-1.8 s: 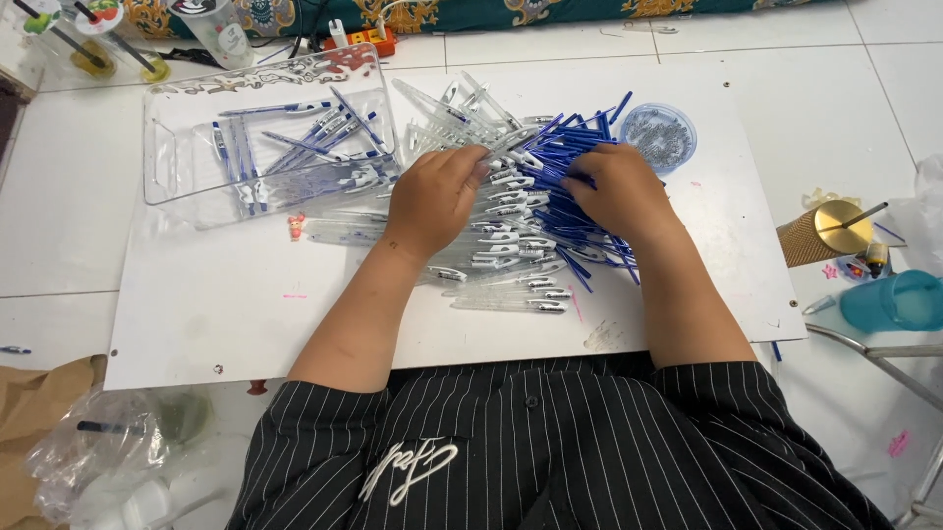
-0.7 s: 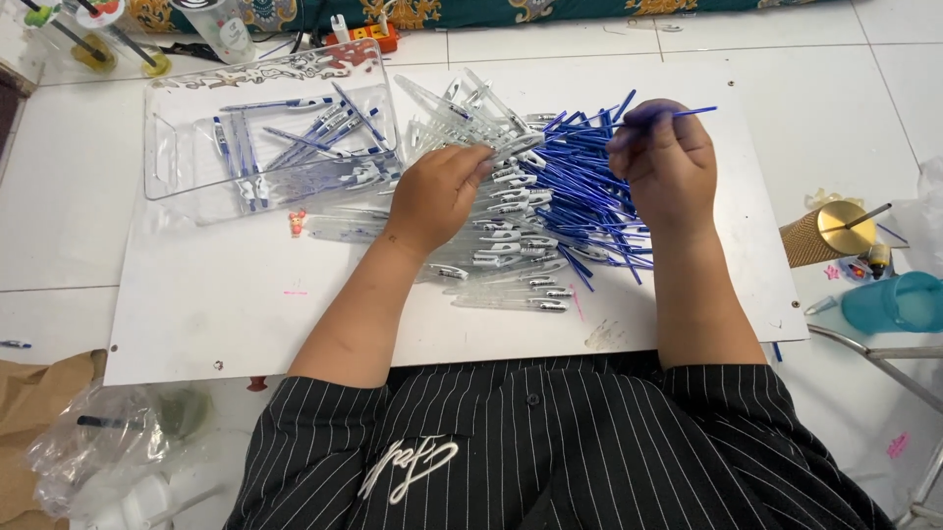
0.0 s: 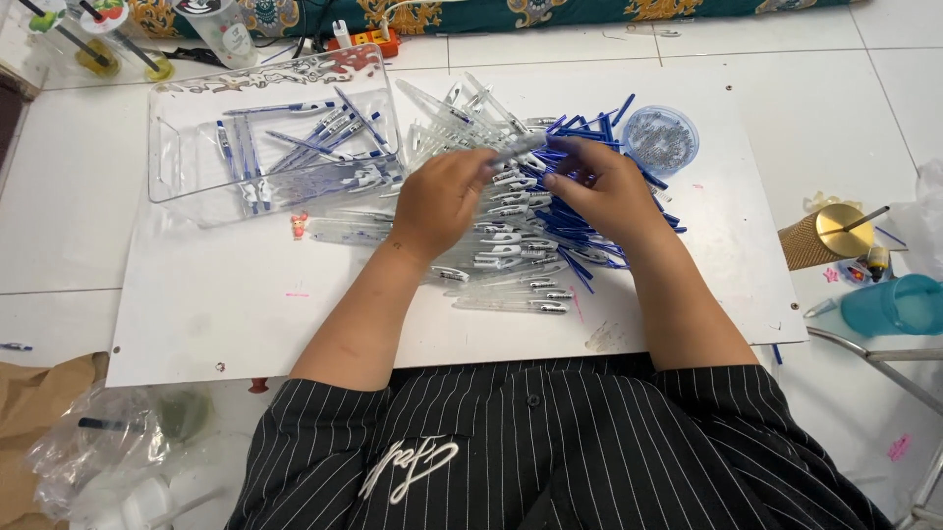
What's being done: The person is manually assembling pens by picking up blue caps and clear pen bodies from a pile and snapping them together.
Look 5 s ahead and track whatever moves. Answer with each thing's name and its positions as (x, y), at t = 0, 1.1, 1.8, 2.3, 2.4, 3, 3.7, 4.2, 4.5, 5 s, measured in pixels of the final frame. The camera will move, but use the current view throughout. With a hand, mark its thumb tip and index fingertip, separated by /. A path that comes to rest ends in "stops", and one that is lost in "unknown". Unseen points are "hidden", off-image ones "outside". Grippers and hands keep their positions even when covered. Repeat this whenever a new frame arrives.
blue pen refill: (542, 140) (498, 148) (497, 147) (496, 147) (496, 148) (499, 148) (497, 150) hidden hidden hidden
right hand: (545, 182)/(549, 141) (608, 164)/(608, 152) (626, 158)/(626, 146) (666, 151)/(671, 140) (667, 150)/(671, 143) (667, 153)/(672, 150) (672, 119)/(686, 127) (617, 130)/(616, 128) (581, 144)/(580, 145) (577, 145)/(575, 148)

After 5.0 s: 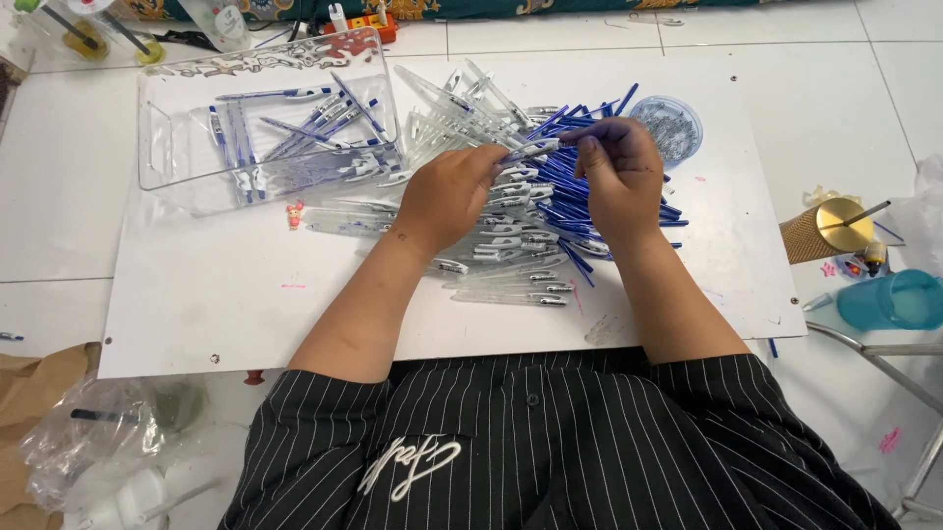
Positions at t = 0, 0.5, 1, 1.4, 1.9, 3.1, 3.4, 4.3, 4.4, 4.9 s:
clear pen barrel with white clip: (522, 152) (531, 158) (513, 140) (507, 134) (506, 132) (514, 139) (514, 142) (517, 145) (519, 151) (512, 152)
blue pen refill: hidden hidden hidden hidden (598, 137) (584, 121) (584, 124) (595, 118) (591, 125) (554, 166)
left hand: (492, 165)/(505, 154) (498, 171)/(516, 159) (489, 159)/(498, 151) (484, 151)/(491, 147) (484, 150)/(489, 143) (488, 160)/(495, 142) (489, 161)/(496, 146) (484, 168)/(491, 152) (482, 165)/(496, 149) (469, 158)/(490, 150)
right hand: (586, 134)/(584, 137) (587, 129)/(582, 135) (560, 148)/(564, 116) (588, 161)/(583, 147) (599, 150)/(599, 134) (610, 130)/(605, 117) (612, 130)/(606, 120) (623, 126)/(620, 111) (619, 133)/(602, 120) (577, 175)/(552, 167)

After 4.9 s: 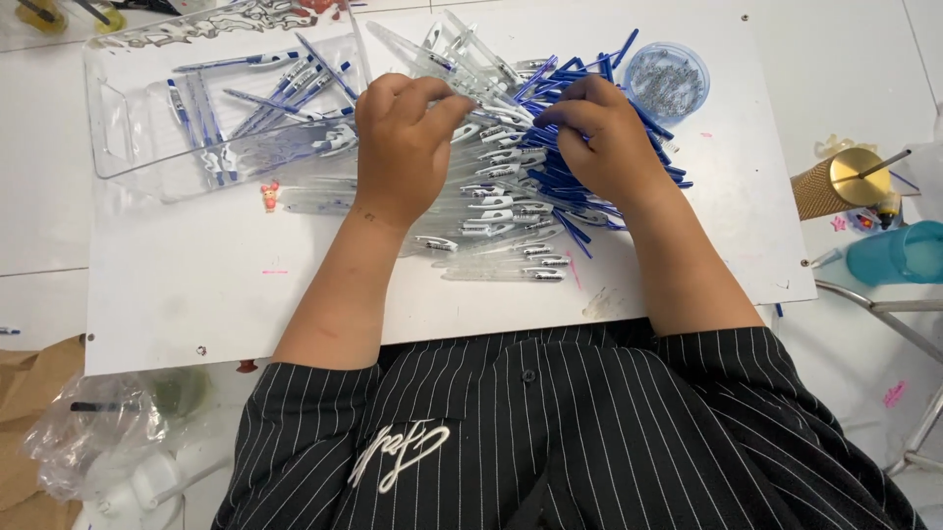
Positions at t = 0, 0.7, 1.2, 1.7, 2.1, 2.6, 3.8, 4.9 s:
clear pen barrel with white clip: (494, 109) (485, 101) (510, 138) hidden hidden hidden hidden hidden
blue pen refill: (542, 124) (548, 105) (548, 128) (518, 143) hidden hidden hidden hidden
left hand: (448, 118)/(470, 108) (448, 110)/(461, 95) (473, 157)/(501, 125) (486, 152)/(495, 139) (467, 131)/(476, 103) (478, 135)/(481, 117) (495, 151)/(501, 126) (492, 140)/(497, 144)
right hand: (567, 132)/(540, 124) (564, 114)/(565, 103) (546, 135)/(547, 127) (531, 152)/(533, 141) (562, 129)/(566, 101) (606, 95)/(595, 86) (542, 135)/(536, 123) (541, 121)/(534, 124)

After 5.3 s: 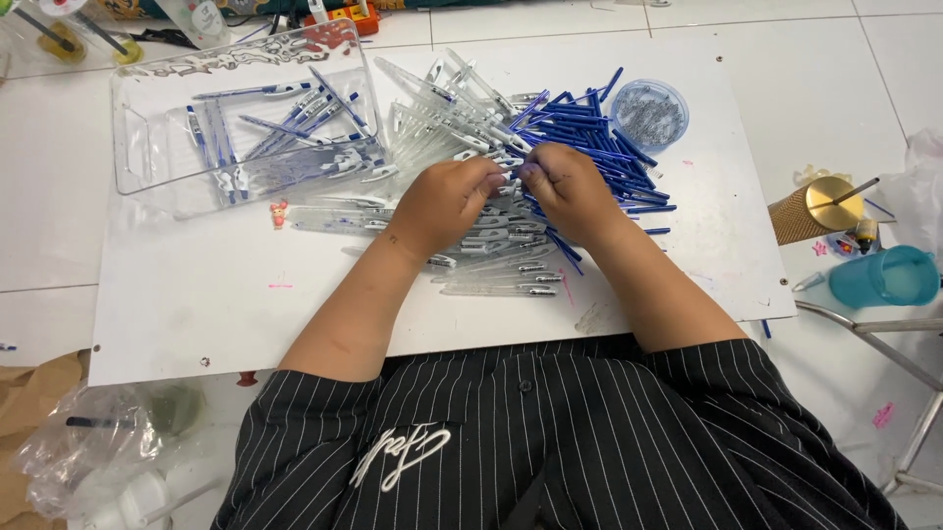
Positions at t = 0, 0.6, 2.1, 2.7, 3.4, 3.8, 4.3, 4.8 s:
clear pen barrel with white clip: hidden hidden hidden (480, 156) (480, 149) (485, 155) (504, 150) (503, 153)
left hand: (495, 172)/(500, 182) (489, 184)/(498, 168) (476, 166)/(473, 148) (481, 182)/(489, 169) (470, 171)/(485, 155) (467, 177)/(488, 152) (483, 168)/(511, 142) (491, 175)/(515, 147)
right hand: (526, 162)/(526, 179) (525, 165)/(518, 156) (623, 103)/(623, 100) (641, 120)/(652, 116) (664, 110)/(668, 108) (674, 88)/(678, 89) (535, 159)/(524, 137) (531, 157)/(522, 145)

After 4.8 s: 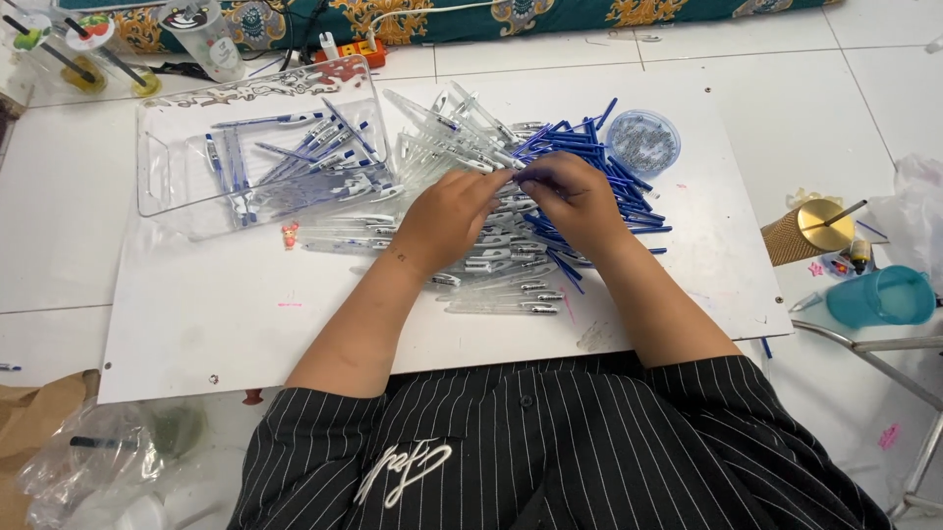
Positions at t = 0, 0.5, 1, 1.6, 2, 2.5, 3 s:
clear pen barrel with white clip: (502, 177) (501, 180) (488, 168) (489, 175) (483, 158) (491, 167) (488, 167)
blue pen refill: hidden hidden hidden (543, 184) (564, 144) (539, 157) (546, 152)
left hand: (491, 197)/(514, 170) (497, 194)/(503, 175) (479, 182)/(486, 162) (482, 185)/(489, 166) (465, 177)/(485, 155) (477, 180)/(493, 163) (473, 178)/(486, 161)
right hand: (529, 180)/(521, 169) (523, 183)/(521, 161) (534, 187)/(532, 167) (547, 192)/(545, 180) (574, 149)/(568, 143) (560, 148)/(547, 154) (566, 144)/(553, 149)

